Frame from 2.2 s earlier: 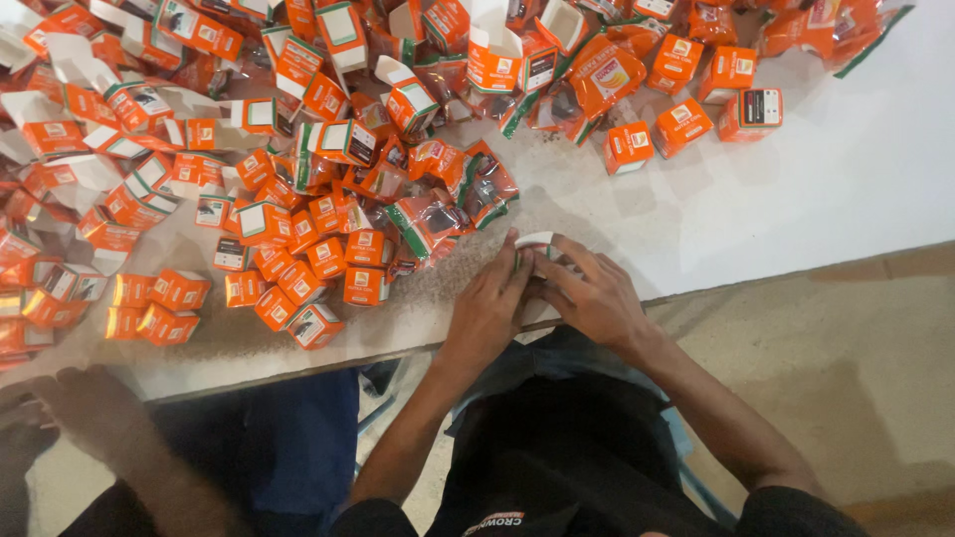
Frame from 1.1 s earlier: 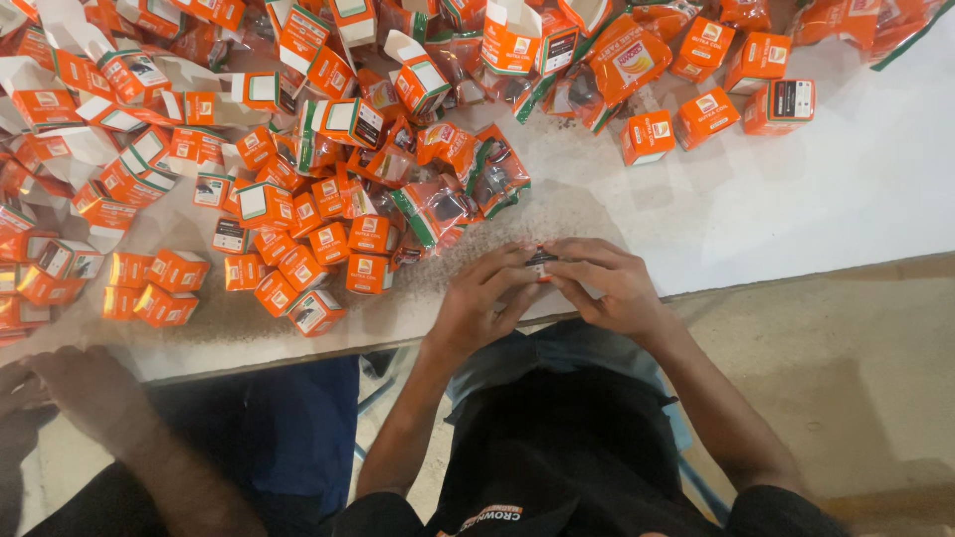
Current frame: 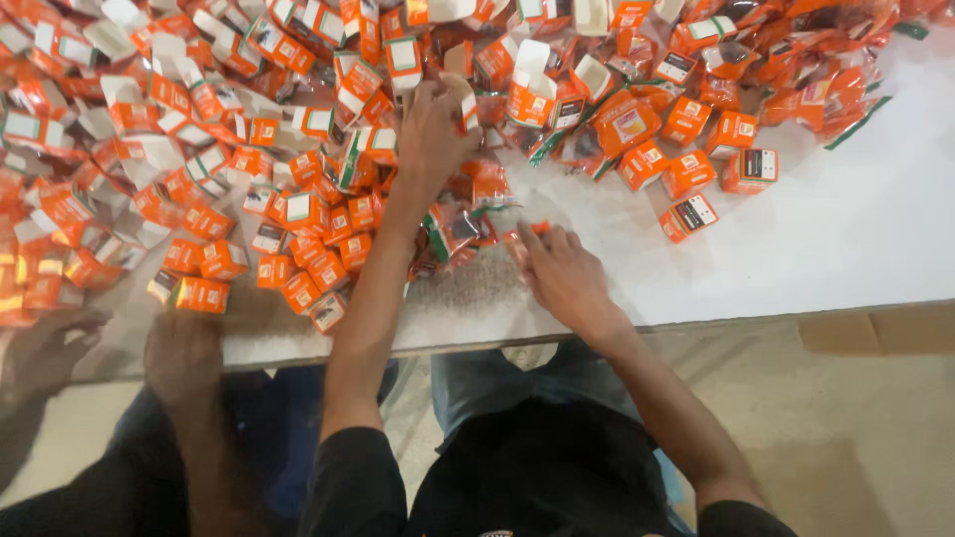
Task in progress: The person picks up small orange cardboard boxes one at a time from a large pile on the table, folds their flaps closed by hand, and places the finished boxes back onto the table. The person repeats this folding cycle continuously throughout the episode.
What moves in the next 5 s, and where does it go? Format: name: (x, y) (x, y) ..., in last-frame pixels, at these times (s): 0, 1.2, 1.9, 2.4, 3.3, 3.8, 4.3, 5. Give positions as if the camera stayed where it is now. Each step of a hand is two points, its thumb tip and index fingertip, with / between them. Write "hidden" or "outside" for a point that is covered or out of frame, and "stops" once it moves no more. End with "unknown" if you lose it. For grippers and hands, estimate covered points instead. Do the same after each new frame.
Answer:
small orange cardboard box: (460, 110) (550, 291) (554, 288) (546, 284) stops
orange and clear plastic packet: (525, 239) (566, 270) (557, 290) (548, 285) hidden hidden hidden hidden
left hand: (480, 130)/(461, 101) (563, 328)/(554, 252) (567, 326)/(557, 264) (555, 321)/(540, 254) (542, 319)/(532, 273) (529, 312)/(531, 284) (540, 315)/(528, 303) (544, 318)/(537, 305)
right hand: (527, 271)/(524, 220) (586, 282)/(584, 274) (570, 311)/(567, 292) (551, 310)/(550, 278) (539, 337)/(542, 285) (543, 319)/(546, 289) (555, 315)/(562, 308) (556, 312)/(552, 297)

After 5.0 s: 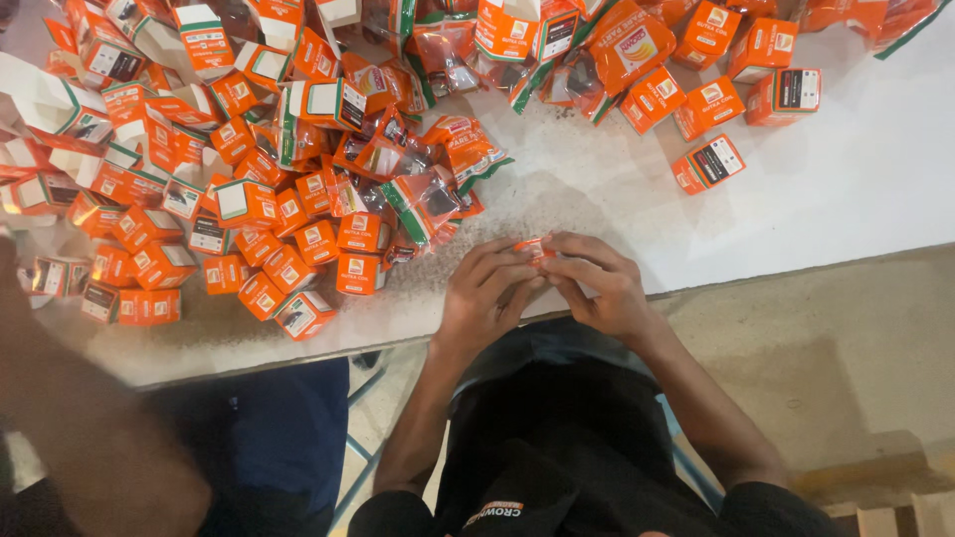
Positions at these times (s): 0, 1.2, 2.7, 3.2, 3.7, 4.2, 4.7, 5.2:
small orange cardboard box: (536, 255) (672, 137) stops
small orange cardboard box: (337, 12) outside (533, 250) (535, 251) (538, 246) stops
orange and clear plastic packet: (467, 149) (558, 197) (627, 234) (570, 245) (564, 231) (558, 245) (556, 249) (563, 241)
left hand: (540, 283)/(531, 271) (356, 8)/outside (566, 277)/(539, 212) (571, 279)/(555, 215) (575, 275)/(552, 229) (563, 279)/(550, 233) (578, 285)/(552, 224) (573, 271)/(556, 210)
right hand: (552, 274)/(546, 260) (551, 239)/(544, 186) (624, 255)/(657, 216) (571, 266)/(591, 241) (574, 255)/(588, 234) (579, 269)/(567, 244) (582, 274)/(562, 240) (570, 253)/(579, 236)

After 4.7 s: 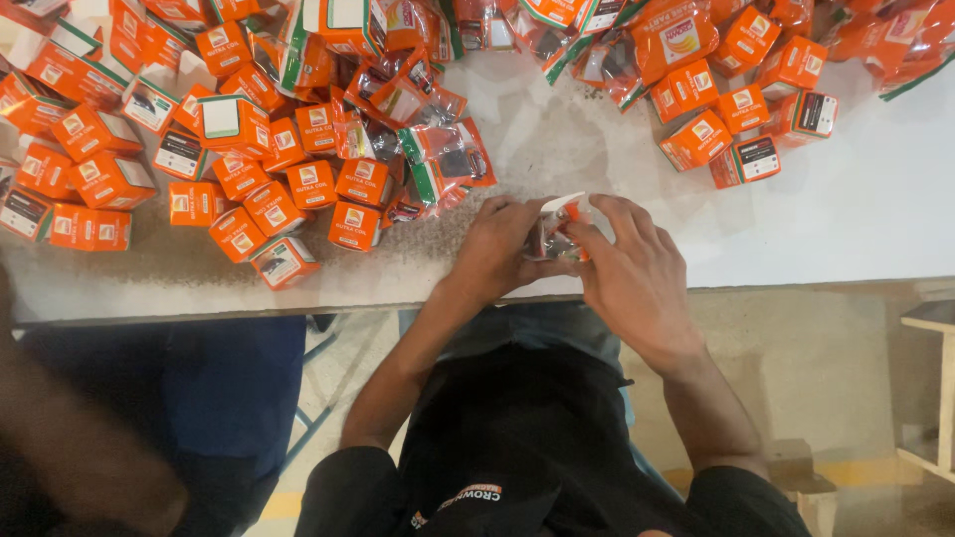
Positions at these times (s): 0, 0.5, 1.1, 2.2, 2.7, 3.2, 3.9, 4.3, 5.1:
small orange cardboard box: (745, 161) (745, 161) (745, 161) (745, 161) (745, 161) (745, 161) (745, 161) (745, 161) (802, 153)
small orange cardboard box: (695, 140) (695, 140) (695, 140) (695, 140) (695, 140) (695, 140) (695, 140) (695, 140) (771, 82)
small orange cardboard box: (557, 233) (565, 227) (552, 228) (551, 215) (550, 234) (555, 229) (554, 233) (554, 235) (722, 107)
orange and clear plastic packet: (446, 160) (446, 160) (446, 160) (446, 160) (446, 160) (446, 160) (446, 160) (446, 160) (517, 104)
small orange cardboard box: (683, 91) (683, 91) (683, 91) (683, 91) (683, 91) (683, 91) (683, 91) (683, 91) (701, 75)
small orange cardboard box: (742, 109) (742, 109) (742, 109) (742, 109) (742, 109) (742, 109) (742, 109) (742, 109) (802, 51)
small orange cardboard box: (792, 67) (792, 67) (792, 67) (792, 67) (792, 67) (792, 67) (792, 67) (792, 67) (849, 36)
left hand: (570, 272)/(555, 207) (568, 258)/(563, 193) (569, 269)/(560, 196) (538, 244)/(545, 206) (531, 249)/(538, 230) (545, 249)/(546, 223) (541, 256)/(536, 242) (546, 264)/(537, 253) (518, 153)/(493, 72)
right hand: (580, 262)/(567, 224) (572, 239)/(585, 223) (566, 234)/(569, 225) (554, 252)/(556, 219) (561, 251)/(573, 243) (557, 245)/(557, 229) (559, 257)/(557, 237) (560, 261)/(564, 259) (678, 123)/(669, 95)

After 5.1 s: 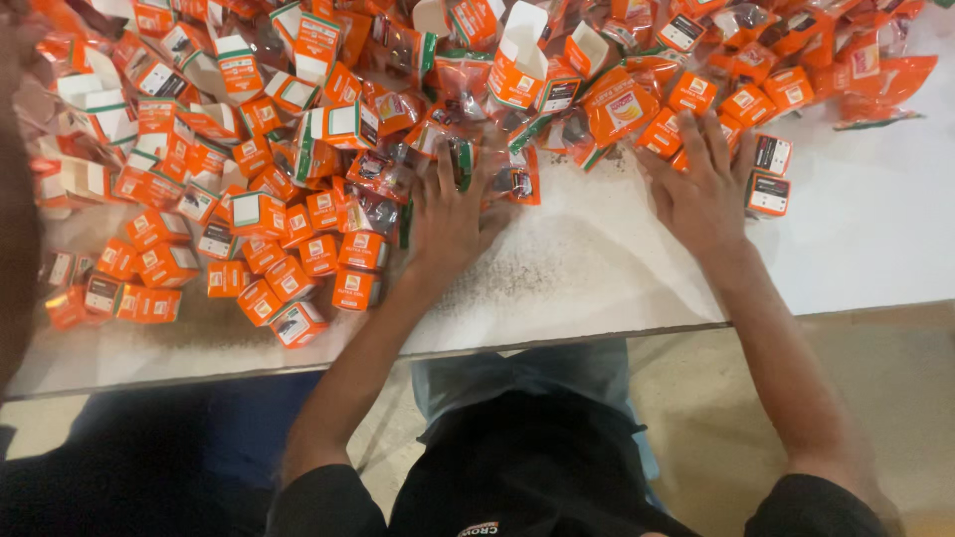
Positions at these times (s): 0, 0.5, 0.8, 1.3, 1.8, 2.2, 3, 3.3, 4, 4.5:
small orange cardboard box: (767, 194) (816, 187) stops
small orange cardboard box: (725, 134) (760, 114) stops
small orange cardboard box: (686, 160) (733, 151) stops
small orange cardboard box: (516, 76) (516, 76) (519, 76) (567, 230) (559, 239) (570, 240) stops
orange and clear plastic packet: (498, 175) (514, 191) (530, 236) (618, 257) (571, 238) (568, 238) (568, 245) (564, 238) hidden hidden
small orange cardboard box: (661, 134) (701, 118) stops
small orange cardboard box: (748, 106) (761, 76) stops
small orange cardboard box: (766, 154) (805, 129) stops
left hand: (509, 214)/(480, 149) (498, 221)/(499, 189) (523, 114)/(502, 37) (573, 263)/(560, 196) (575, 267)/(564, 208) (572, 267)/(569, 211) (583, 271)/(571, 217) (583, 269)/(570, 212) (564, 271)/(557, 214) (564, 271)/(571, 220)
right hand: (653, 175)/(640, 153) (552, 232)/(544, 181) (543, 249)/(509, 212) (628, 256)/(647, 226) (588, 245)/(594, 230) (574, 270)/(569, 232) (582, 250)/(586, 237) (579, 247)/(579, 232) (573, 273)/(582, 235) (573, 273)/(580, 238)

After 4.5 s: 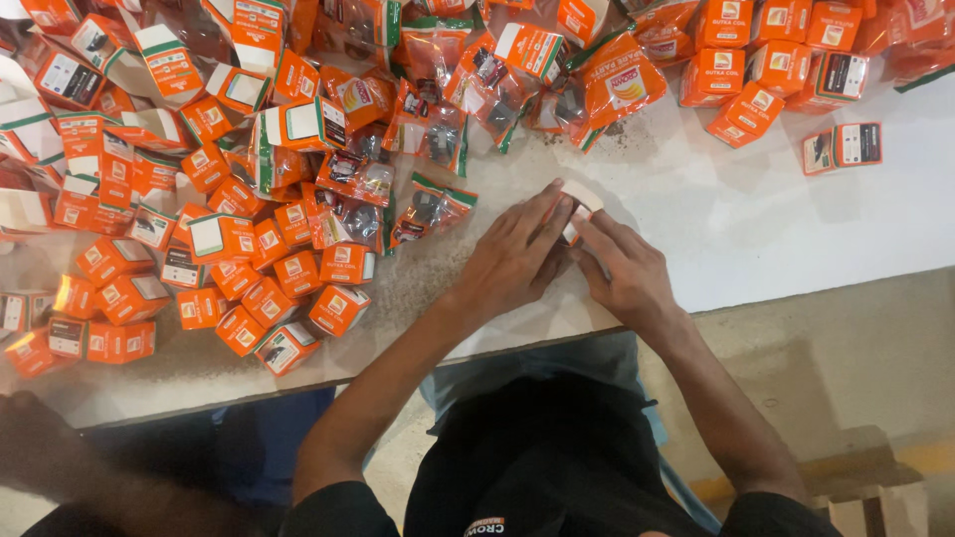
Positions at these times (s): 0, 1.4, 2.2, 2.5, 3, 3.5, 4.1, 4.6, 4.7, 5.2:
small orange cardboard box: (575, 215) (562, 243) (562, 244) (726, 149) stops
small orange cardboard box: (306, 124) (306, 124) (306, 124) (306, 124) (317, 100) (544, 245) (488, 240) (459, 196) (476, 198) (506, 189)
orange and clear plastic packet: (433, 209) (433, 209) (433, 209) (433, 209) (510, 283) (598, 278) stops
left hand: (563, 253)/(567, 199) (549, 272)/(559, 251) (552, 273)/(553, 256) (437, 179)/(439, 143) (366, 136)/(346, 85) (536, 282)/(526, 222) (506, 264)/(495, 244) (478, 241)/(475, 225) (481, 240)/(478, 222) (529, 226)/(488, 124)
right hand: (572, 252)/(577, 215) (574, 264)/(568, 253) (572, 266)/(571, 255) (549, 234)/(550, 193) (526, 286)/(505, 268) (578, 275)/(583, 263) (572, 272)/(577, 257) (576, 270)/(581, 257) (578, 268)/(582, 255) (583, 264)/(584, 247)

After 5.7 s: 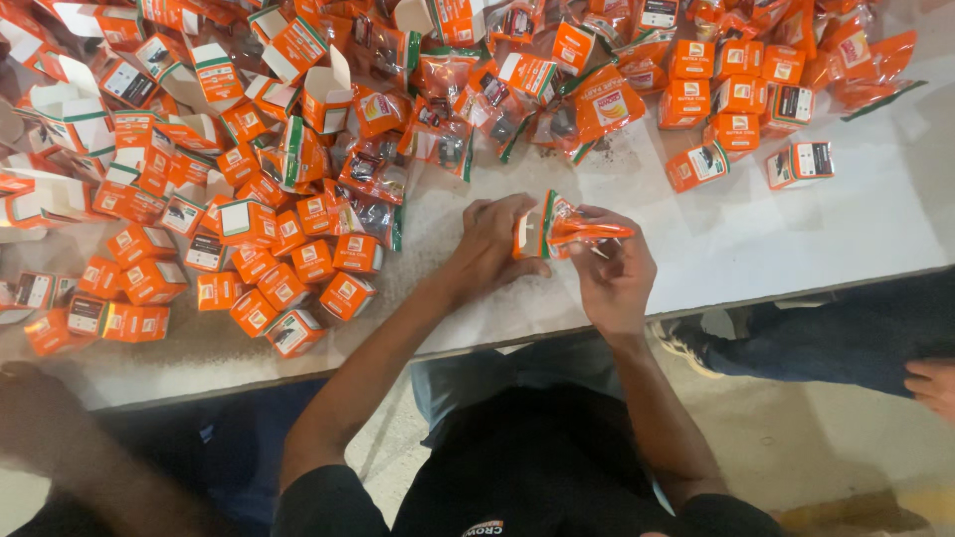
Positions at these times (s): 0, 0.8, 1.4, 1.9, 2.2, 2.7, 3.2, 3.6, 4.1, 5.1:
small orange cardboard box: (531, 234) (544, 238) (547, 231) (549, 221) (544, 224) (541, 225) (525, 218) (527, 214) (523, 215) (503, 194)
orange and clear plastic packet: (579, 228) (564, 221) (550, 218) hidden hidden hidden (521, 218) (525, 214) hidden hidden
left hand: (545, 277)/(527, 204) (556, 279)/(544, 212) (557, 268)/(546, 209) (559, 262)/(544, 205) (553, 260)/(541, 205) (543, 259)/(521, 202) (521, 249)/(507, 199) (522, 248)/(511, 198) (518, 249)/(516, 210) (500, 217)/(481, 194)
right hand: (573, 246)/(590, 220) (569, 232)/(579, 226) (559, 232)/(564, 213) (570, 230)/(577, 212) (564, 226)/(566, 211) (560, 268)/(540, 241) (538, 255)/(523, 218) (530, 248)/(547, 202) (531, 251)/(526, 210) (653, 157)/(591, 136)

